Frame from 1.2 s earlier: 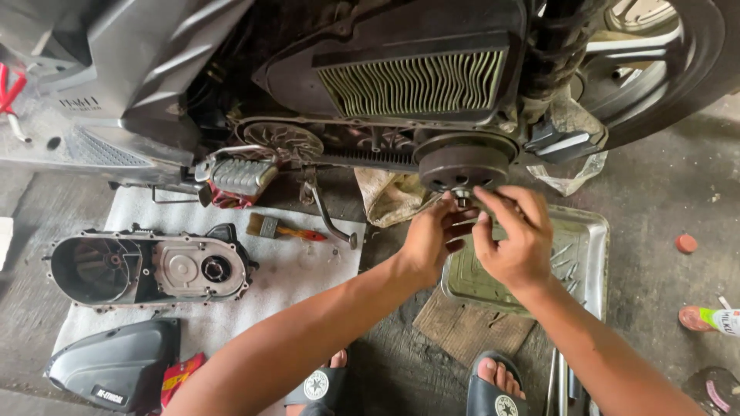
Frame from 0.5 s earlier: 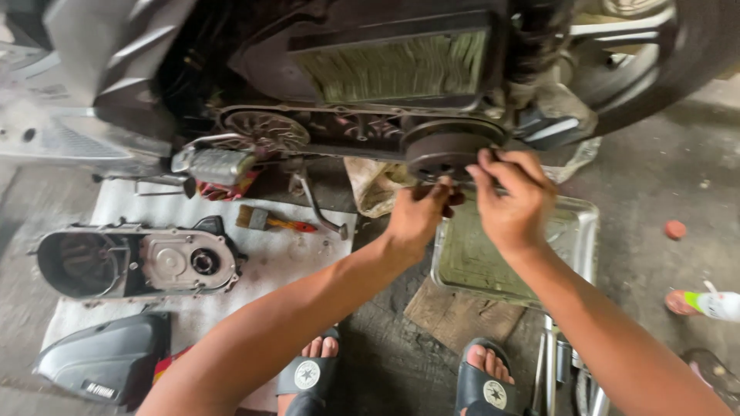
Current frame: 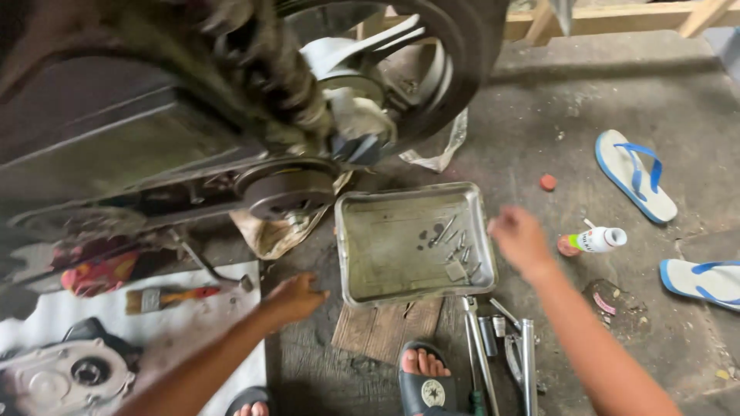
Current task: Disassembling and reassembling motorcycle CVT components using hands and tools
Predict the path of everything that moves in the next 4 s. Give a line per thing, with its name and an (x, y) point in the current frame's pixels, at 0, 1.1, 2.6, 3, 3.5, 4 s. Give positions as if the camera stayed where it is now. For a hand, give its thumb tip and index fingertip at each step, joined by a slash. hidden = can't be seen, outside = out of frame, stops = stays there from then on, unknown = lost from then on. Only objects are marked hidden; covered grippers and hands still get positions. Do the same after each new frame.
rectangular metal tray: (415, 244) (481, 158) (484, 179) stops
Y-shaped clutch holder tool: (513, 361) (513, 361) (513, 361) (464, 296) (354, 285) (359, 283)
long steel pipe: (528, 367) (528, 367) (572, 366) (496, 298) (459, 306) (474, 304)
left hand: (332, 299)/(317, 287) (442, 202)/(435, 195) (474, 343)/(472, 334) (460, 279)/(449, 284) (322, 282)/(322, 303) (317, 274)/(316, 299)
right hand: (497, 219)/(502, 212) (556, 178)/(558, 166) (557, 352)/(556, 344) (488, 313)/(482, 294) (455, 321)/(461, 319) (460, 317)/(473, 312)

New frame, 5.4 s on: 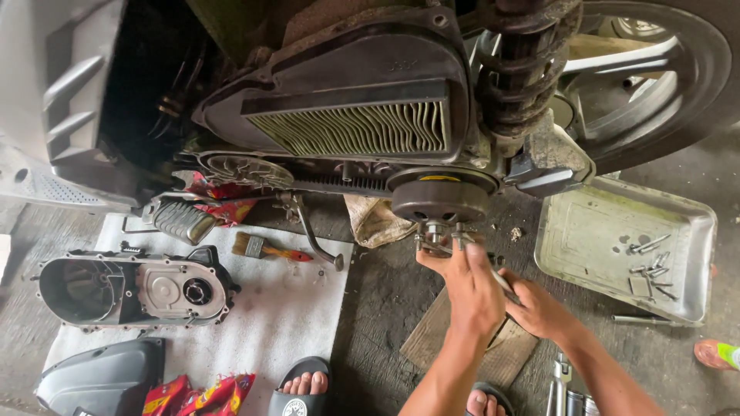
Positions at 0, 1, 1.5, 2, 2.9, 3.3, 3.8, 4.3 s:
Y-shaped clutch holder tool: (468, 257) (465, 272) (475, 248) (475, 243) (461, 245) (460, 251) (458, 235) (465, 243)
long steel pipe: (513, 297) (493, 316) (569, 302) (601, 307) (496, 275) (491, 273) (492, 249) (507, 258)
left hand: (472, 249)/(482, 232) (466, 265)/(467, 280) (471, 246)/(490, 257) (463, 237)/(489, 249) (473, 241)/(448, 241) (476, 266)/(445, 246) (467, 244)/(462, 226) (479, 231)/(414, 235)
right hand: (498, 299)/(493, 288) (478, 319)/(481, 320) (539, 296)/(549, 293) (566, 294)/(576, 295) (481, 282)/(484, 278) (484, 289)/(484, 275) (495, 261)/(495, 249) (494, 262)/(498, 250)

